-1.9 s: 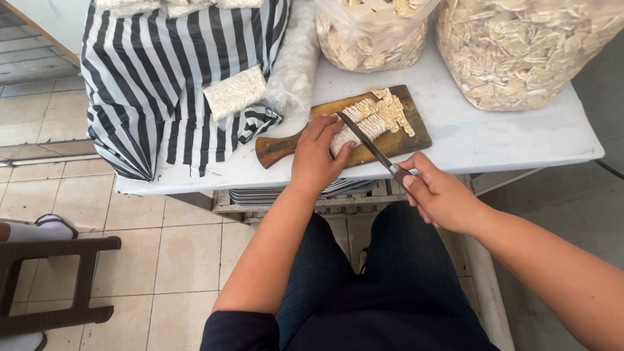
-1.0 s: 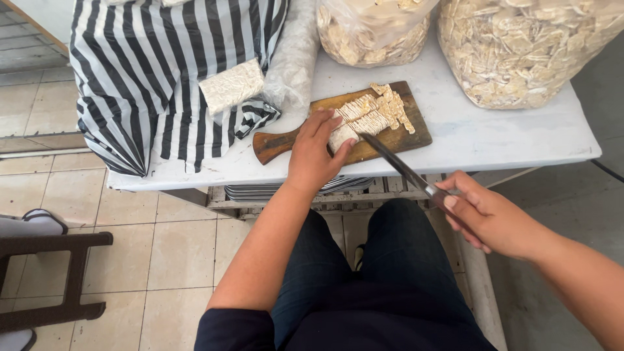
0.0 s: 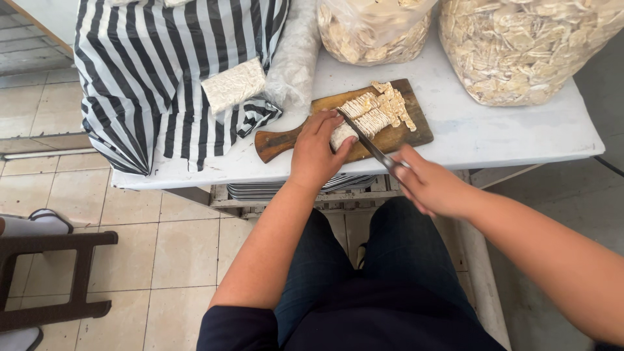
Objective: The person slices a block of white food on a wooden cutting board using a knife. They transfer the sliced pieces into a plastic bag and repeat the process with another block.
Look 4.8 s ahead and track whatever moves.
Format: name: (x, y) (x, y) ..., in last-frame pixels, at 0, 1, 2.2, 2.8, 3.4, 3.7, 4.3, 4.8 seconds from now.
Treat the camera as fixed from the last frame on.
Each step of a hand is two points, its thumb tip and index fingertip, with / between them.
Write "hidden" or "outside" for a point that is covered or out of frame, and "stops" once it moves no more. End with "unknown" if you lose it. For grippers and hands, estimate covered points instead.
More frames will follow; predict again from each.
kitchen knife: (380, 157) (371, 149) (373, 153) (405, 183) (371, 154) (359, 143) (392, 167) (362, 148)
right hand: (397, 170)/(391, 167) (390, 168)/(385, 160) (393, 172)/(388, 165) (426, 200)/(420, 197) (391, 176)/(386, 169) (373, 159)/(370, 154) (414, 190)/(408, 184) (377, 164)/(373, 156)

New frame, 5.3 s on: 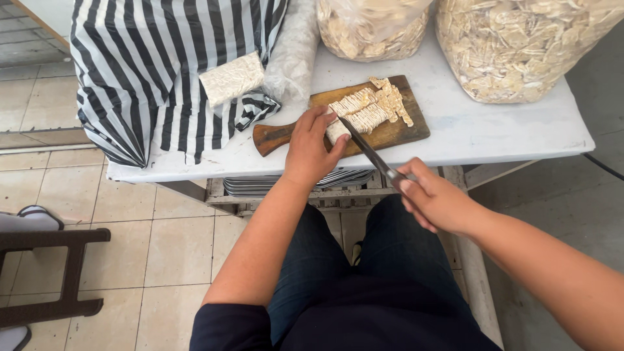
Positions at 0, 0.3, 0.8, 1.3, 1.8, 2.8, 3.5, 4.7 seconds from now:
kitchen knife: (382, 166) (366, 146) (374, 144) (377, 147) (366, 137) (377, 147) (401, 174) (367, 139)
right hand: (401, 182)/(397, 179) (385, 163)/(380, 159) (394, 164)/(387, 157) (399, 171)/(394, 161) (382, 154)/(379, 148) (397, 170)/(392, 160) (420, 192)/(415, 189) (384, 161)/(380, 153)

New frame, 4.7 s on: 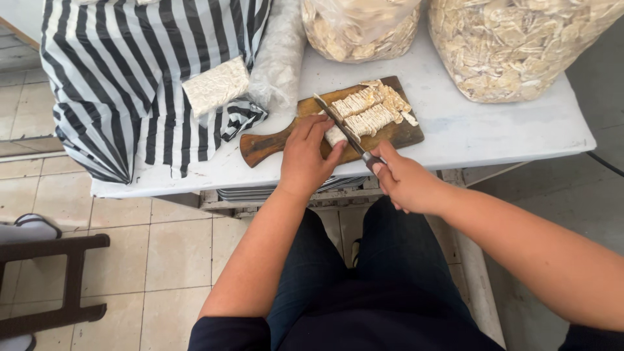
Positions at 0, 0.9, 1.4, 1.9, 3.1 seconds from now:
kitchen knife: (358, 146) (371, 161) (378, 171) (382, 170) (368, 155)
left hand: (342, 144)/(330, 124) (341, 143)/(328, 124) (342, 142)/(328, 124) (329, 128)/(326, 117) (339, 112)/(332, 94)
right hand: (376, 169)/(372, 160) (394, 185)/(389, 176) (395, 190)/(395, 185) (407, 191)/(399, 185) (390, 177)/(381, 167)

